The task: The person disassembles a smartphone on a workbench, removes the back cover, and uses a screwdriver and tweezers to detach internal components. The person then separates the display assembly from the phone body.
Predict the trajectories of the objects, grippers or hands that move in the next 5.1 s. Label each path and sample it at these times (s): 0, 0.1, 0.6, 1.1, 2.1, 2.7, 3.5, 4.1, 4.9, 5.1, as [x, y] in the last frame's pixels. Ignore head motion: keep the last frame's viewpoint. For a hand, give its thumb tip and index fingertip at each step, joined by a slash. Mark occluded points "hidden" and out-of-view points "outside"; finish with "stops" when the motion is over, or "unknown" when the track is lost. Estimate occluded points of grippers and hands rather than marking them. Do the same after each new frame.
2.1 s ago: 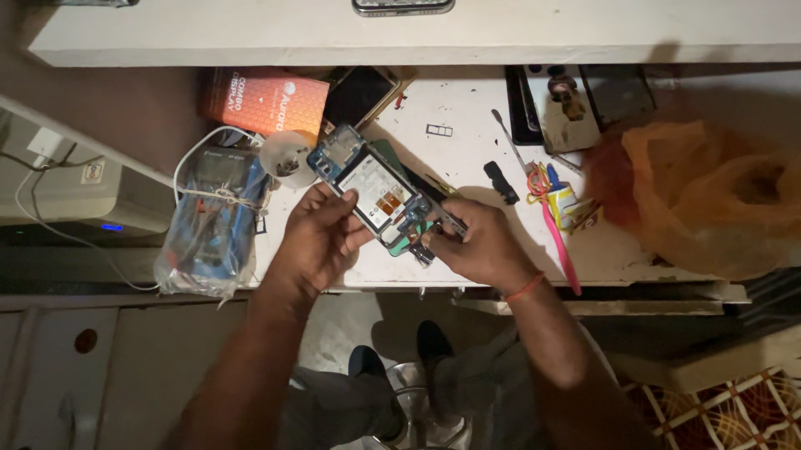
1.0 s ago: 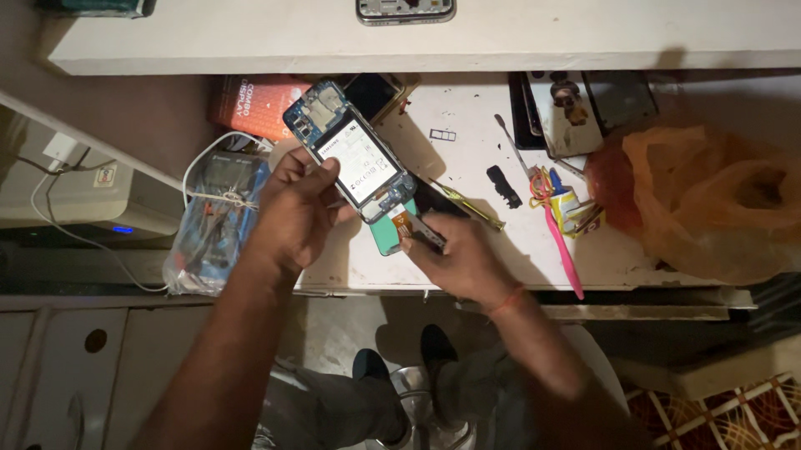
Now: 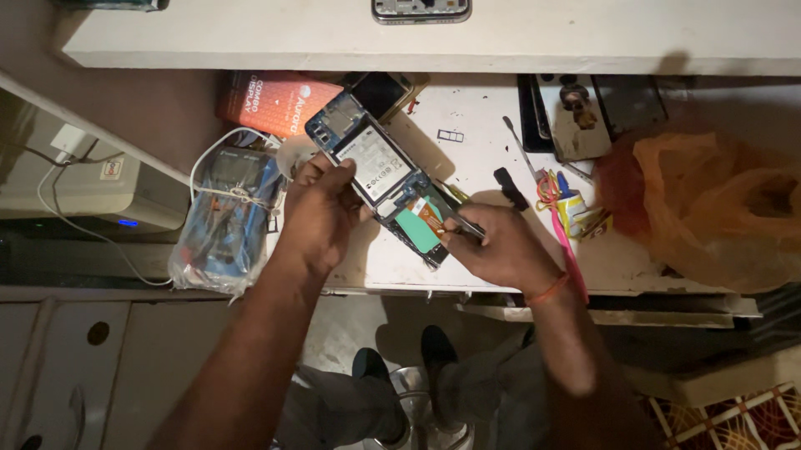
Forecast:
opened smartphone body: [367, 156] [359, 153] [369, 156] [369, 150] [368, 161] [372, 155] [391, 154] [377, 149] [335, 221] [333, 226]
green-backed display panel: [407, 215] [404, 215] [407, 216] [405, 215] [406, 220] [406, 218] [409, 218] [411, 217] [403, 193] [407, 194]
metal tweezers: [461, 222] [458, 223] [444, 211] [442, 215] [446, 219] [449, 216] [462, 193] [464, 195] [441, 190] [444, 191]
left hand: [350, 161]/[360, 153] [342, 162]/[345, 150] [352, 164]/[358, 153] [351, 163]/[352, 152] [349, 165]/[353, 154] [350, 163]/[350, 152] [367, 162]/[373, 144] [352, 160]/[355, 147] [321, 210]/[346, 190] [324, 208]/[351, 187]
right hand: [446, 238]/[448, 232] [442, 242]/[441, 231] [418, 232]/[430, 207] [423, 226]/[433, 214] [438, 228]/[443, 217] [441, 227]/[442, 206] [434, 210]/[432, 207] [433, 204]/[428, 196] [409, 246]/[445, 190] [415, 240]/[441, 196]

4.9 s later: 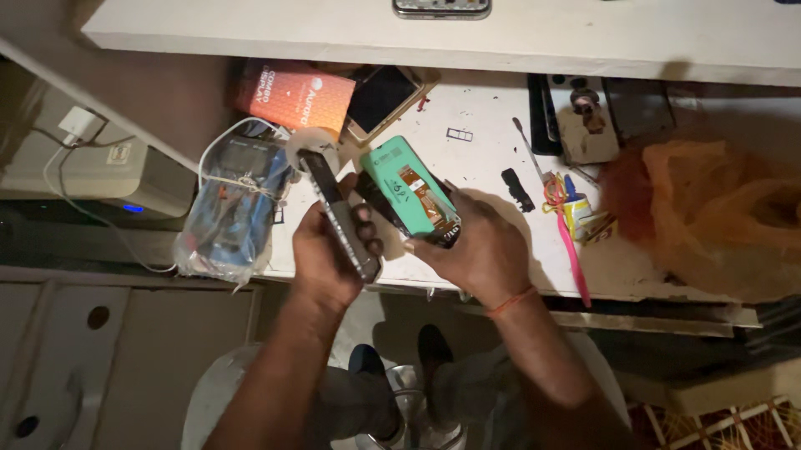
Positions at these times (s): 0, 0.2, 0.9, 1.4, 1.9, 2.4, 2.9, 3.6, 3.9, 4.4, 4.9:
opened smartphone body: [340, 215] [339, 220] [354, 221] [369, 224] [361, 223] [365, 216] [361, 214] [360, 214] [359, 214] [365, 218] [369, 222]
green-backed display panel: [411, 190] [414, 191] [422, 191] [436, 181] stops
metal tweezers: [448, 189] [451, 190] [482, 186] [508, 183] [493, 234] [490, 274] [486, 273] [465, 282] [454, 287] [439, 274] [432, 261]
yellow-green screwdriver: hidden hidden [496, 192] [493, 176] [495, 184] stops
left hand: [327, 204]/[353, 185] [330, 202]/[358, 181] [331, 187]/[370, 180] [309, 189]/[381, 173] [284, 188]/[373, 176] [283, 184]/[376, 165] [276, 183]/[363, 160] [272, 187]/[367, 159] [273, 187]/[365, 165] [289, 183]/[375, 169] [302, 177]/[386, 177]
right hand: [414, 243]/[452, 188] [420, 238]/[448, 194] [430, 242]/[464, 186] [463, 197]/[485, 167] [535, 191]/[482, 206] [466, 271]/[466, 255] [458, 265]/[459, 260] [435, 265]/[446, 263] [428, 263]/[435, 263] [413, 250]/[421, 249] [411, 239]/[413, 232]

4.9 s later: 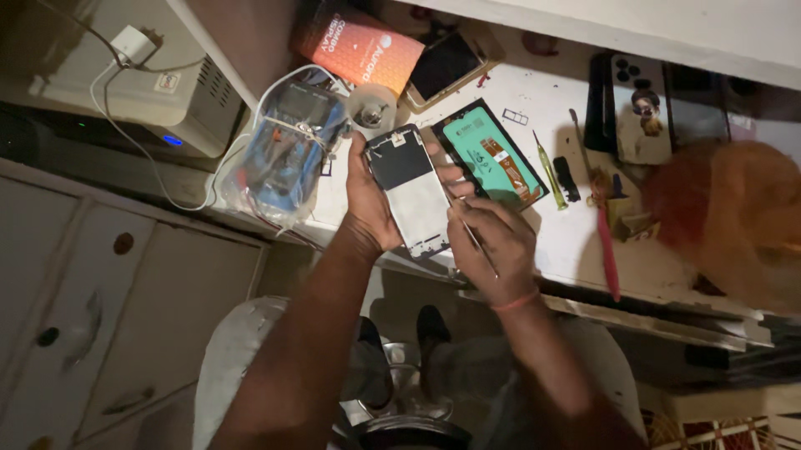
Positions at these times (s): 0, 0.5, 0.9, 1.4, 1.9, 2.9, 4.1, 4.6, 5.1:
opened smartphone body: [409, 191] [408, 191] [424, 204] [427, 211] stops
metal tweezers: [473, 238] [476, 245] [478, 228] [492, 216] [499, 211] [514, 194] [518, 194] [515, 194] [506, 193]
left hand: [350, 136]/[435, 148] [345, 140]/[429, 146] [380, 133]/[455, 165] [392, 135]/[459, 183] [393, 136]/[461, 188] [396, 136]/[465, 192] [402, 137]/[467, 192] [412, 138]/[469, 198] [387, 137]/[465, 182]
right hand: [454, 213]/[459, 205] [457, 219]/[463, 216] [458, 201]/[466, 198] [465, 192]/[464, 186] [470, 191]/[477, 182] [488, 183]/[486, 170] [490, 182]/[489, 170] [485, 184]/[485, 172] [469, 181]/[467, 166]

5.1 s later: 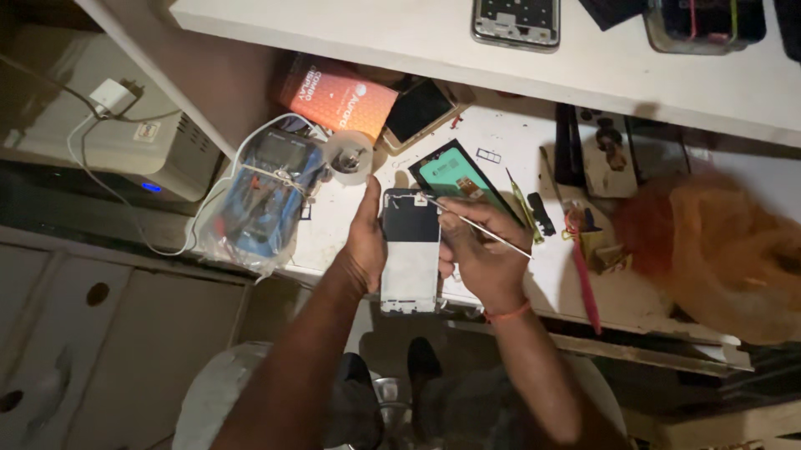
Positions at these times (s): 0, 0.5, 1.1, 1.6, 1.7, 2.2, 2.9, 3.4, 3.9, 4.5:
opened smartphone body: [411, 251] [412, 251] [416, 253] [421, 253] [421, 253] [420, 254] [417, 253] [418, 241] [393, 225] [392, 223]
metal tweezers: [482, 230] [470, 233] [478, 223] [493, 210] [492, 209] [486, 211] [465, 232] [447, 278] [462, 306] [514, 251]
left hand: [366, 177]/[444, 218] [386, 182]/[440, 203] [396, 180]/[452, 217] [401, 180]/[457, 232] [401, 180]/[459, 233] [407, 181]/[458, 212] [404, 187]/[442, 204] [385, 181]/[444, 199] [312, 186]/[408, 186] [305, 187]/[400, 177]
right hand: [445, 220]/[443, 205] [433, 222]/[434, 206] [443, 214]/[446, 200] [454, 206]/[457, 197] [457, 206]/[459, 199] [449, 210]/[448, 203] [427, 218]/[430, 206] [407, 260]/[407, 255] [422, 308]/[418, 297] [490, 257]/[483, 258]

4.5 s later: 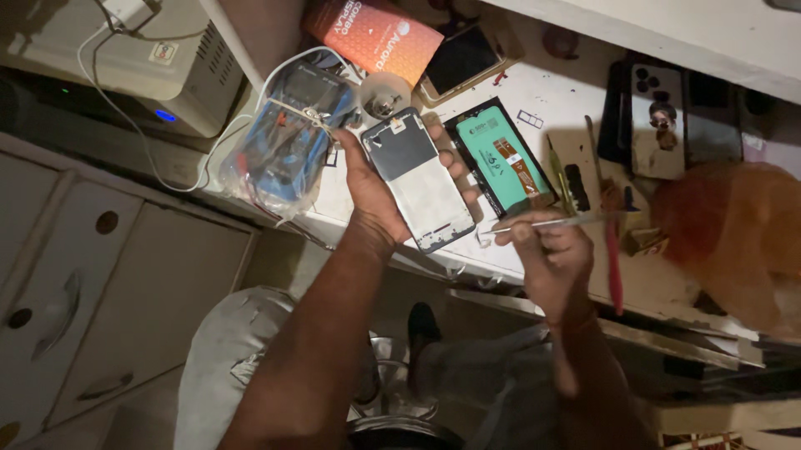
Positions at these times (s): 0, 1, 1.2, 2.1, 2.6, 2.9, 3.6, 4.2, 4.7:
metal tweezers: [543, 224] [526, 211] [524, 208] [500, 196] [502, 207] [501, 192] [514, 215] [489, 197] [489, 200]
left hand: [330, 132]/[434, 131] [335, 126]/[437, 133] [339, 124]/[437, 137] [361, 108]/[445, 132] [360, 113]/[445, 133] [359, 113]/[439, 131] [355, 114]/[438, 130] [346, 106]/[438, 128] [368, 96]/[457, 126]
right hand: [517, 227]/[508, 228] [494, 221]/[490, 222] [486, 220]/[479, 225] [471, 211]/[471, 214] [469, 217]/[469, 221] [464, 213]/[462, 215] [484, 224]/[479, 221] [452, 215]/[444, 209] [457, 210]/[450, 200]

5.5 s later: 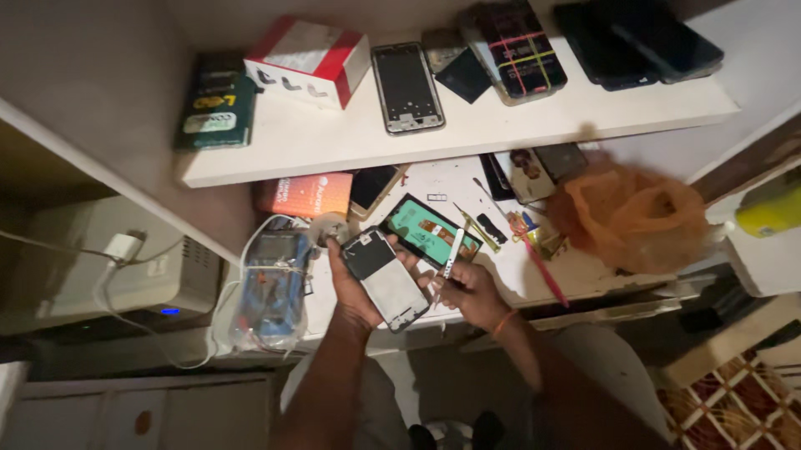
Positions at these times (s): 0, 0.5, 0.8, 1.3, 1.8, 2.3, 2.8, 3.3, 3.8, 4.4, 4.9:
opened smartphone body: [384, 279] [381, 270] [379, 283] [388, 266] [387, 266] [386, 265] [383, 264] [368, 261] [380, 261] [391, 264] [378, 262]
metal tweezers: [452, 256] [484, 263] [477, 263] [478, 251] [477, 255] [470, 265] [450, 291] [457, 303] [469, 289] [475, 264] [457, 298]
left hand: [321, 238]/[392, 237] [313, 246]/[383, 229] [313, 260]/[375, 234] [328, 239]/[396, 223] [325, 238]/[396, 223] [324, 241]/[390, 224] [318, 248]/[383, 223] [309, 248]/[355, 216] [314, 246]/[378, 218] [331, 237]/[403, 223] [312, 246]/[377, 221]
right hand: [434, 283]/[428, 282] [462, 272]/[457, 271] [469, 263]/[459, 266] [458, 270]/[453, 273] [457, 272]/[452, 274] [450, 280]/[446, 284] [434, 305]/[430, 303] [438, 311]/[433, 301] [445, 301]/[441, 297] [456, 278]/[456, 276] [432, 311]/[428, 306]

